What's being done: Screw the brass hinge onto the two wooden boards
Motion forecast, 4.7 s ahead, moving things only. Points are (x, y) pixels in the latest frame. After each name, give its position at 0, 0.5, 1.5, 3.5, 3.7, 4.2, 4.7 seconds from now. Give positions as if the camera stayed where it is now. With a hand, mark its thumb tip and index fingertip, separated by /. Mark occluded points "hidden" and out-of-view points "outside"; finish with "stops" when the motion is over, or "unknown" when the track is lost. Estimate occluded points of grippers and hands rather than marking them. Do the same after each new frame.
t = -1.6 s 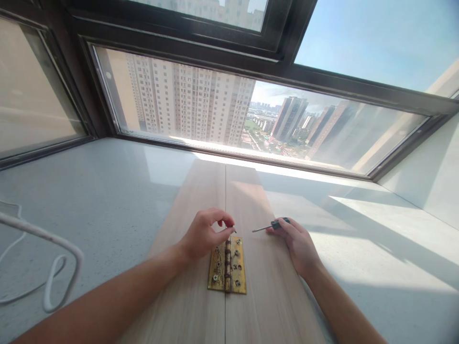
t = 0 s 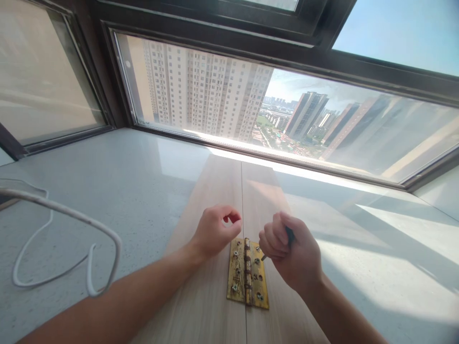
small screwdriver with dark green handle: (280, 243) (273, 253) (265, 258) hidden (263, 257) (264, 261) (261, 257)
left hand: (238, 222)/(240, 225) (229, 226)/(230, 230) (231, 214)/(231, 219) stops
right hand: (277, 215)/(286, 246) (267, 236)/(281, 264) (268, 234)/(274, 267) unknown

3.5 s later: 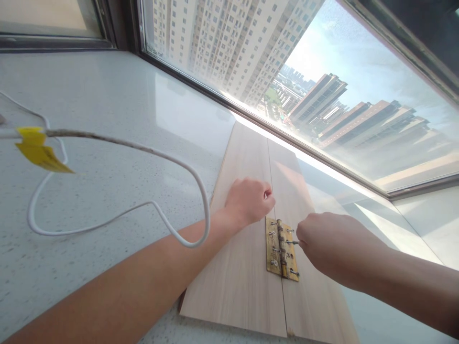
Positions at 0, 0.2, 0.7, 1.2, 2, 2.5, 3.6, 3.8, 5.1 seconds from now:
small screwdriver with dark green handle: hidden (302, 242) (299, 244) (300, 242) (302, 242) (299, 242) (312, 228) (311, 227) (301, 230)

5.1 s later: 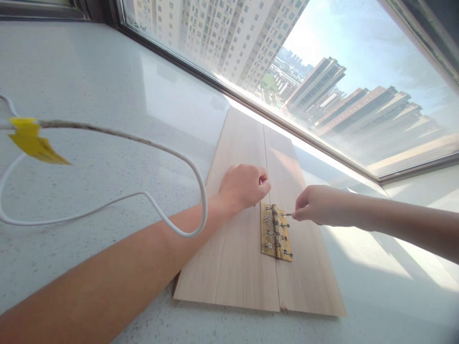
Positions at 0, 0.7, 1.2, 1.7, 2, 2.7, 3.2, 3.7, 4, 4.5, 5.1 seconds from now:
small screwdriver with dark green handle: (296, 214) (293, 215) (293, 214) (298, 216) (316, 205) (318, 204) (315, 204) (316, 203) (313, 205) (307, 213) (306, 210)
small dark metal screw: (256, 204) (256, 204) (256, 204) (256, 204) (256, 204) (256, 204) (256, 204) (256, 204) (260, 198) (263, 195) (263, 195)
left hand: (264, 182)/(264, 188) (265, 183)/(264, 187) (265, 182)/(264, 187) (265, 182)/(264, 188) (265, 183)/(262, 190) (269, 198)/(268, 190) (261, 216)/(265, 202) (256, 207)/(264, 199) (260, 205)/(261, 200) (258, 201)/(262, 192) (258, 199)/(263, 189)
right hand: (300, 214)/(306, 223) (320, 217)/(317, 231) (294, 216)/(309, 219) (294, 217)/(308, 231) (314, 210)/(303, 211) (315, 202)/(307, 206) (315, 204)/(304, 205) (315, 204)/(305, 204) (314, 206)/(303, 206) (303, 209)/(293, 204) (302, 208)/(292, 201)

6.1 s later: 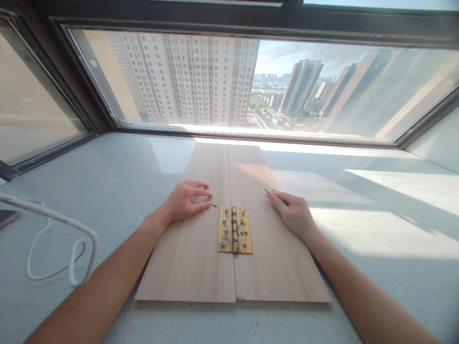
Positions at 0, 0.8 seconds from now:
small screwdriver with dark green handle: (278, 198) (299, 190)
left hand: (209, 205)/(212, 197) (186, 176)/(192, 178)
right hand: (274, 197)/(268, 195) (299, 182)/(293, 185)

